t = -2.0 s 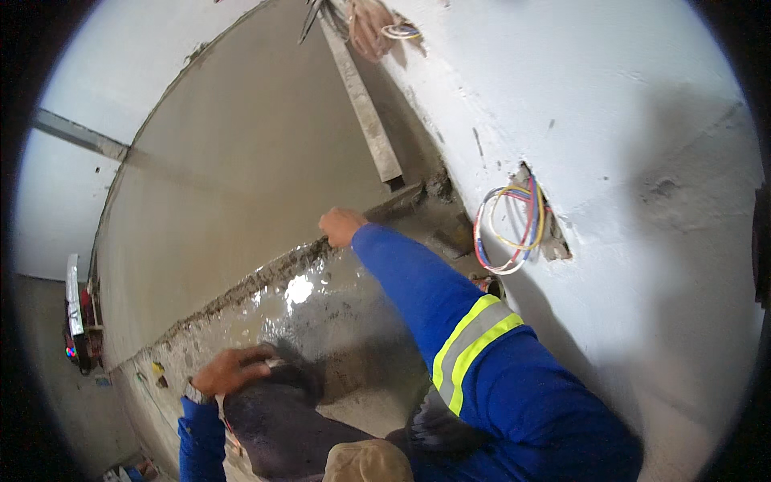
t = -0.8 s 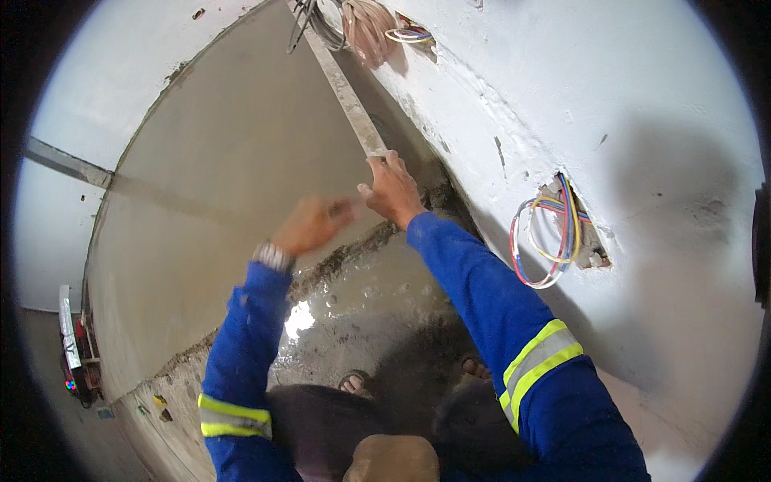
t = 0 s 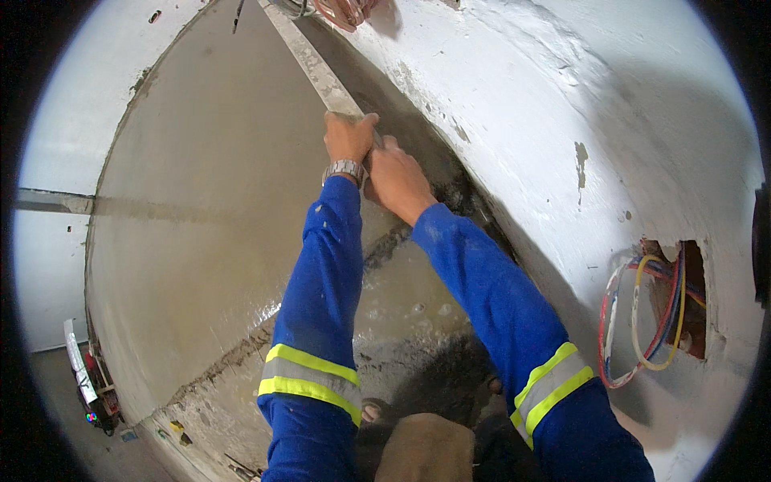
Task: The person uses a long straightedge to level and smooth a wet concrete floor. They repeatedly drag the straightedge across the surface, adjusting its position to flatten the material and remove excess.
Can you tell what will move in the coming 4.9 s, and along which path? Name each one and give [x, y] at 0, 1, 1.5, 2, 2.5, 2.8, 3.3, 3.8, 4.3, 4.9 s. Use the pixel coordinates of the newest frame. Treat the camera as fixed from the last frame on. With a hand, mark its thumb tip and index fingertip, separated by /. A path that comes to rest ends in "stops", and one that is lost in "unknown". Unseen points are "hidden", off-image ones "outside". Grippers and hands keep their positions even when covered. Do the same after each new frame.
long metal straightedge: [317, 70] [327, 72] [329, 68] [334, 64] [352, 90] [355, 89] [355, 88] [371, 92] [374, 93] [377, 88]
left hand: [374, 114]/[336, 116] [390, 121]/[347, 117] [396, 119]/[353, 116] [405, 118]/[363, 119] [400, 119]/[360, 117] [403, 119]/[363, 117] [411, 122]/[359, 116] [423, 118]/[372, 115] stops
right hand: [370, 178]/[373, 157] [390, 182]/[392, 161] [397, 185]/[400, 162] [405, 184]/[407, 157] [423, 222]/[439, 214] [430, 212]/[433, 214] [443, 218]/[442, 221] [457, 214]/[454, 216] stops

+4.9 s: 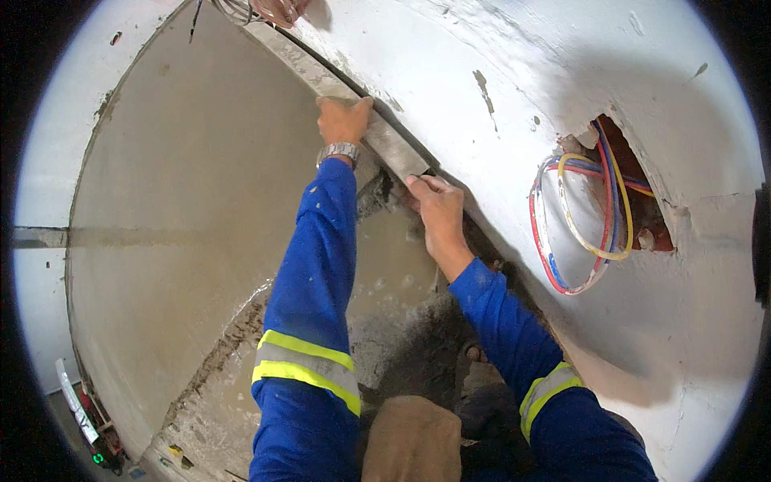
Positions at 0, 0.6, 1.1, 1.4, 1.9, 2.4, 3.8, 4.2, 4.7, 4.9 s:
long metal straightedge: [323, 82] [289, 102] [272, 95] [262, 89] [266, 87] [263, 80] [197, 134] stops
left hand: [368, 101]/[325, 104] [329, 129]/[297, 132] [329, 132]/[287, 134] [331, 126]/[282, 130] [308, 97]/[259, 102] [311, 95]/[263, 98] [233, 147]/[205, 148] [232, 144]/[196, 145] [229, 143]/[194, 140] [229, 141]/[192, 137]
right hand: [409, 180]/[406, 186] [362, 219]/[365, 223] [347, 217]/[359, 171] [334, 204]/[342, 148] [341, 200]/[347, 170] [344, 198]/[357, 171] [271, 239]/[272, 214] [270, 243]/[261, 190] [270, 245]/[252, 191] [268, 243]/[251, 190]

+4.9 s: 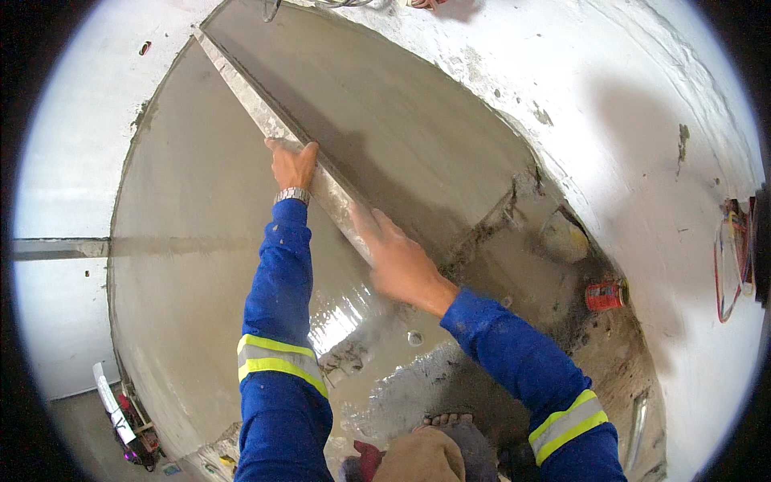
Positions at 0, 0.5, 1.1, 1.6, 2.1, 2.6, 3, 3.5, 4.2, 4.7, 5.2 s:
long metal straightedge: [275, 129] [279, 127] [276, 126] [281, 124] [288, 120] [290, 119] [296, 113] [299, 109] [301, 104] [310, 101] [318, 100]
left hand: [312, 144]/[263, 141] [311, 144]/[263, 140] [311, 139]/[263, 134] [314, 136]/[266, 131] [320, 132]/[271, 127] [321, 129]/[273, 124] [326, 125]/[276, 118] [329, 123]/[277, 117] [333, 114]/[282, 109] [341, 113]/[288, 106] [345, 108]/[291, 101]
right hand: [381, 266]/[360, 205] [379, 260]/[356, 201] [377, 260]/[359, 197] [380, 258]/[359, 197] [380, 254]/[365, 190] [381, 249]/[365, 187] [385, 250]/[371, 188] [386, 247]/[372, 184] [391, 242]/[379, 177] [399, 239]/[386, 176] [403, 236]/[391, 170]

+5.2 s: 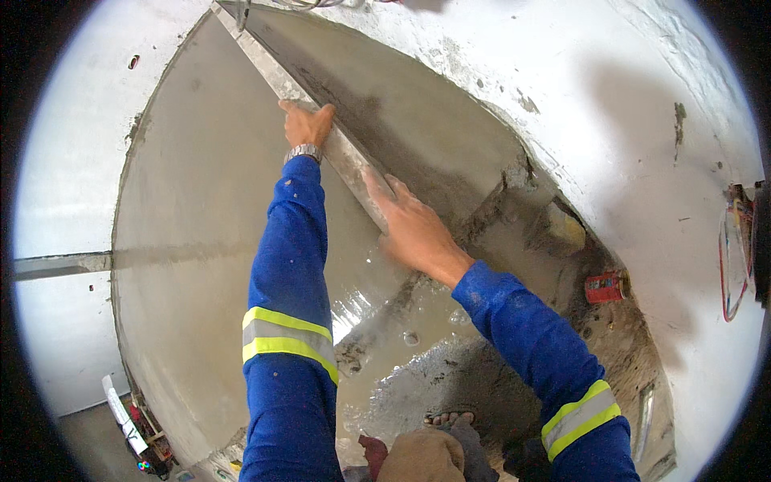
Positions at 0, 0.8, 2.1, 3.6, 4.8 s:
long metal straightedge: [299, 102] [308, 106] [378, 169] [469, 257] [518, 274]
left hand: [329, 109]/[275, 105] [346, 117]/[288, 113] [462, 219]/[383, 197] [402, 198]/[439, 182] [496, 273]/[546, 260]
right hand: [391, 235]/[375, 169] [409, 254]/[395, 186] [515, 371]/[517, 319] [574, 470]/[595, 438] [584, 457]/[605, 432]

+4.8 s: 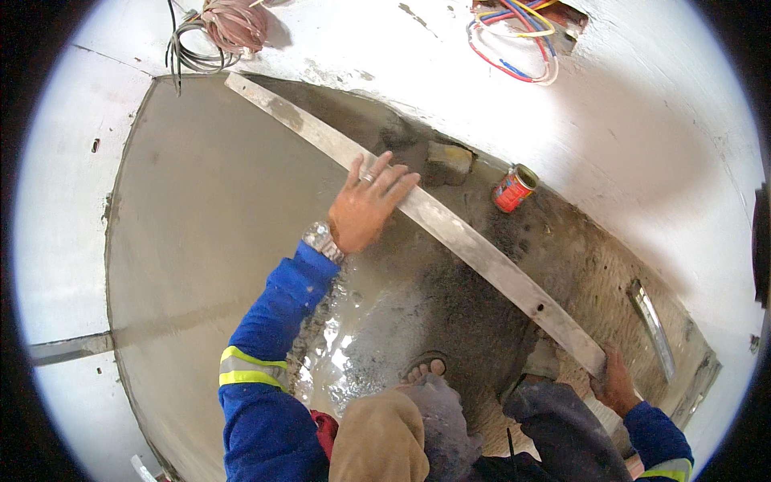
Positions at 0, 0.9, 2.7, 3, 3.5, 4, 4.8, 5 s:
long metal straightedge: [416, 205] [405, 235] [316, 195] [329, 215] [326, 223] [286, 225] [281, 216] [282, 214]
left hand: [389, 207]/[421, 177] [458, 281]/[476, 260] [332, 220]/[357, 202] [304, 210]/[328, 193] [298, 219]/[323, 201] [243, 209]/[258, 193] [233, 202]/[252, 180] [233, 198]/[253, 177]
right hand: [592, 380]/[603, 346] [634, 405]/[648, 376] [462, 319]/[466, 266] [529, 383]/[528, 338] [521, 388]/[521, 339] [460, 358]/[455, 311] [432, 343]/[429, 305] [433, 350]/[431, 303]

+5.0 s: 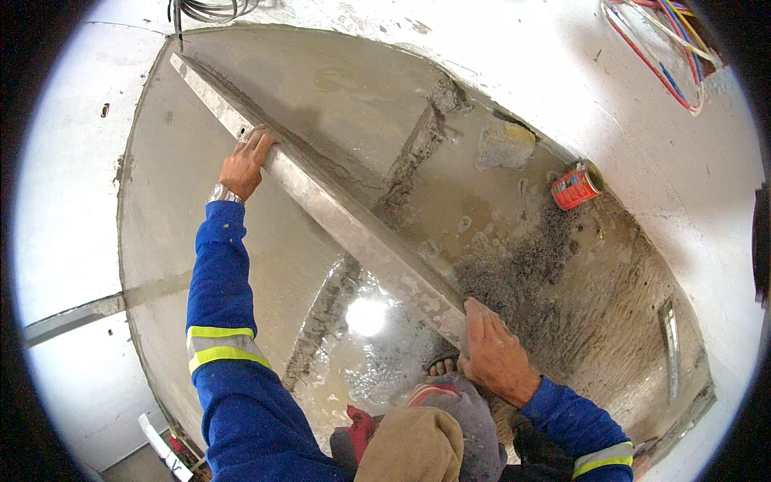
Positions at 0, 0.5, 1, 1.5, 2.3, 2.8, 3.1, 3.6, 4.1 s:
long metal straightedge: [306, 187] [313, 184] [322, 183] [330, 191] [352, 178] [409, 202] [454, 230] [514, 267] [532, 268]
left hand: [249, 162]/[272, 139] [255, 157]/[279, 135] [265, 155]/[289, 133] [275, 160]/[298, 137] [284, 142]/[310, 119] [343, 165]/[375, 146] [407, 206]/[440, 187] [540, 309]/[563, 295] [604, 377]/[620, 367]
right hand: [466, 352]/[473, 303] [467, 358]/[478, 304] [479, 361]/[491, 310] [494, 367]/[503, 319] [503, 361]/[514, 308] [557, 384]/[572, 340] [584, 403]/[600, 365] [616, 429]/[630, 402] [629, 449]/[651, 426]

